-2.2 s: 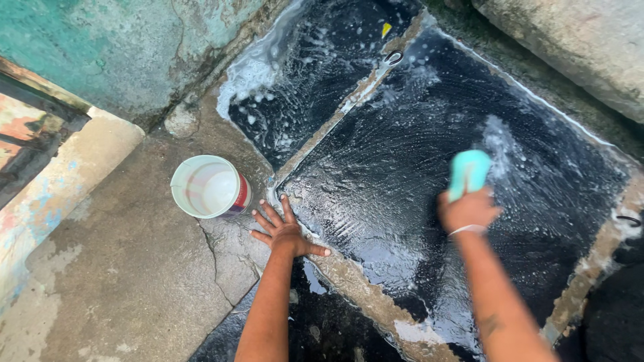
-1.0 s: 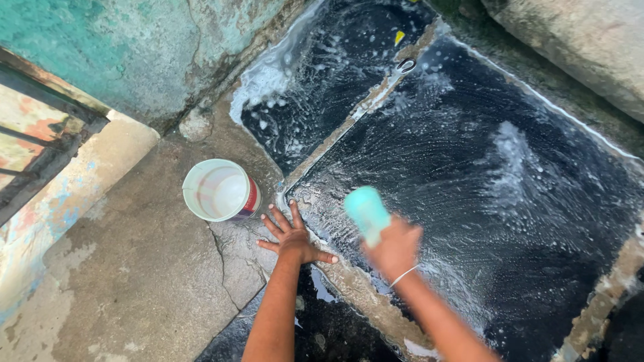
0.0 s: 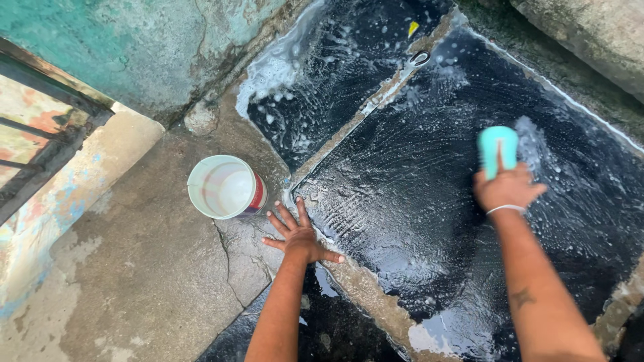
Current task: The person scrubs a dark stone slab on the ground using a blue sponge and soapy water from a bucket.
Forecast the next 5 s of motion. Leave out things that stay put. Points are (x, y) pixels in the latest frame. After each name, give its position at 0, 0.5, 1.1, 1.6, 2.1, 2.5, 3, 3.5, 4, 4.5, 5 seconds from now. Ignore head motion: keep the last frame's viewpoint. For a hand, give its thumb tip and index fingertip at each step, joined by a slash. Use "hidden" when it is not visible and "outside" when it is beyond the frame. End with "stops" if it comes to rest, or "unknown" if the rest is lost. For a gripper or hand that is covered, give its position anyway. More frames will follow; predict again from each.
turquoise scrub brush: (498, 154) (346, 218) (358, 200) (498, 138) (368, 179) (433, 135) (436, 120) (322, 207) (449, 100) (363, 127) (316, 202)
right hand: (480, 171)/(503, 143) (349, 244)/(343, 216) (358, 230)/(365, 208) (476, 155)/(498, 131) (367, 201)/(387, 186) (422, 154)/(453, 137) (429, 138)/(445, 134) (330, 233)/(319, 205) (434, 122)/(446, 95) (370, 149)/(368, 137) (319, 227)/(313, 199)

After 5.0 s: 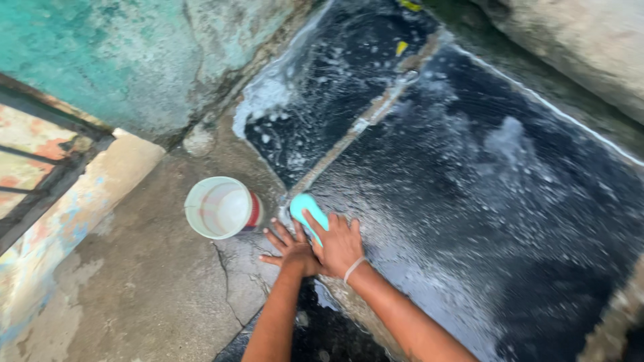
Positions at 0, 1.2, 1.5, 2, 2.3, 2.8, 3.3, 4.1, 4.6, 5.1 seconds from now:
turquoise scrub brush: (311, 218) (398, 238) (411, 219) (247, 109) (419, 190) (274, 104) (285, 96) (427, 139) (381, 158) (355, 129)
left hand: (339, 274)/(292, 215) (384, 255)/(369, 210) (407, 250)/(414, 206) (264, 112)/(243, 94) (408, 193)/(402, 185) (283, 108)/(272, 101) (293, 104)/(275, 106) (419, 155)/(433, 135) (382, 166)/(369, 166) (348, 147)/(358, 133)
right hand: (315, 243)/(309, 215) (484, 237)/(523, 229) (503, 226)/(537, 230) (504, 234)/(534, 241) (513, 237)/(541, 242) (506, 234)/(536, 239) (506, 236)/(534, 241) (501, 235)/(531, 240) (510, 234)/(538, 239) (509, 235)/(541, 238)

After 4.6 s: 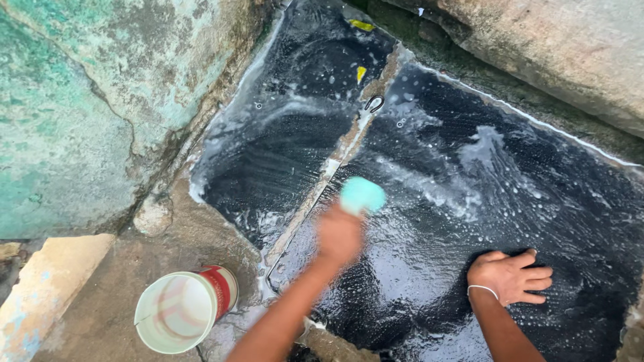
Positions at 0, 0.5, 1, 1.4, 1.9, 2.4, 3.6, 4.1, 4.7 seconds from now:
turquoise scrub brush: (358, 201) (324, 176) (246, 149) (430, 195) (375, 133) (312, 141) (452, 260) (332, 155) (277, 148)
left hand: (361, 209)/(346, 209) (321, 196)/(328, 177) (260, 156)/(240, 142) (430, 209)/(411, 203) (384, 135)/(357, 124) (316, 160)/(318, 141) (439, 279)/(467, 262) (333, 171)/(333, 150) (290, 159)/(278, 142)

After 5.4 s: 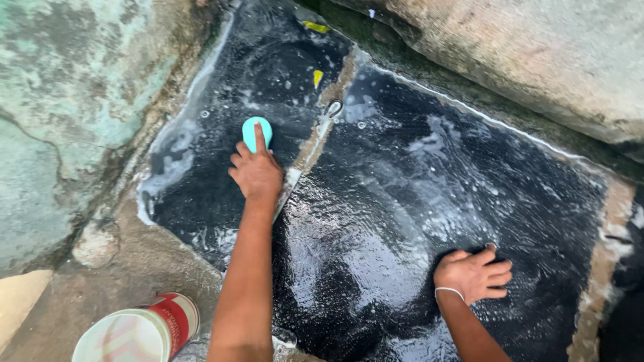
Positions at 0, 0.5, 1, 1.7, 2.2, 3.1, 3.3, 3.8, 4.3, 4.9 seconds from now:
turquoise scrub brush: (258, 139) (406, 192) (401, 182) (320, 206) (157, 195) (377, 156) (337, 148) (375, 157) (435, 222) (401, 251)
left hand: (280, 154)/(271, 144) (405, 208)/(388, 190) (397, 198)/(395, 182) (321, 217)/(303, 210) (183, 198)/(154, 179) (368, 166)/(361, 153) (338, 164)/(316, 157) (377, 168)/(359, 163) (351, 239)/(325, 210) (350, 245)/(323, 216)
right hand: (465, 254)/(492, 252) (468, 255)/(496, 252) (468, 257)/(496, 255) (462, 255)/(490, 255) (469, 258)/(492, 258) (462, 259)/(486, 258) (460, 257)/(484, 258) (460, 258)/(490, 253) (470, 266)/(504, 253) (418, 284)/(425, 255)

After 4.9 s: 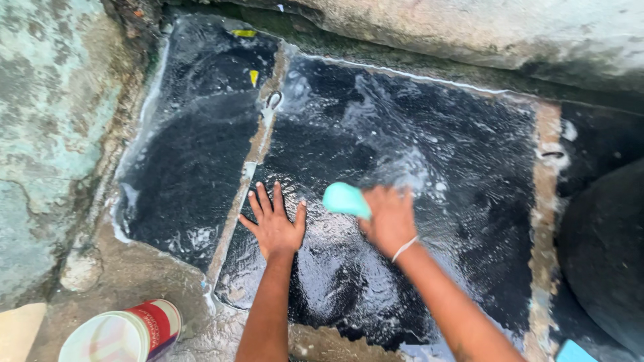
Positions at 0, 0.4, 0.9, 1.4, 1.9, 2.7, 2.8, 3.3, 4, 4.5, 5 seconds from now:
turquoise scrub brush: (352, 202) (491, 179) (350, 192) (377, 166) (518, 135) (515, 112) (457, 111) (377, 116) (294, 87) (407, 107) (320, 218)
left hand: (302, 204)/(276, 185) (302, 204)/(276, 184) (302, 202)/(277, 185) (302, 202)/(277, 184) (304, 199)/(278, 182) (301, 197)/(276, 180) (300, 197)/(274, 179) (289, 191)/(258, 180) (290, 191)/(260, 181) (300, 197)/(259, 186) (323, 260)/(272, 218)
right hand: (363, 221)/(363, 194) (465, 200)/(494, 177) (356, 215)/(365, 185) (374, 188)/(398, 164) (488, 149)/(524, 128) (478, 127)/(514, 108) (436, 130)/(467, 111) (370, 134)/(386, 127) (285, 104)/(304, 71) (399, 131)/(414, 116) (328, 239)/(337, 211)

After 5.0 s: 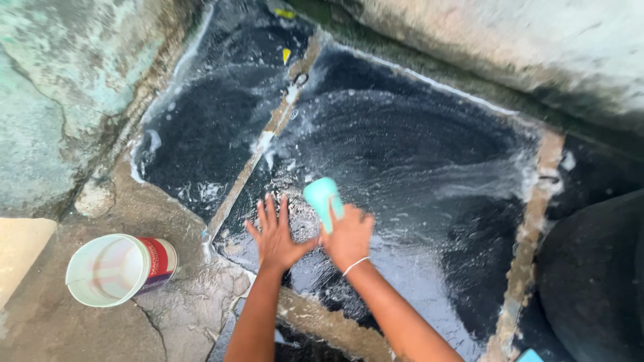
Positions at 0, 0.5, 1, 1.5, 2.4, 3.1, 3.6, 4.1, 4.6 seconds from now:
turquoise scrub brush: (326, 204) (506, 172) (376, 152) (341, 206) (301, 197) (291, 197) (472, 142) (378, 148) (305, 177)
left hand: (323, 241)/(282, 194) (320, 272)/(282, 208) (321, 270)/(281, 207) (321, 268)/(280, 205) (319, 265)/(280, 206) stops
right hand: (332, 222)/(345, 198) (474, 187)/(515, 171) (376, 177)/(394, 149) (340, 228)/(360, 201) (311, 216)/(317, 186) (302, 209)/(309, 179) (447, 160)/(484, 135) (378, 172)/(390, 150) (312, 198)/(321, 165)

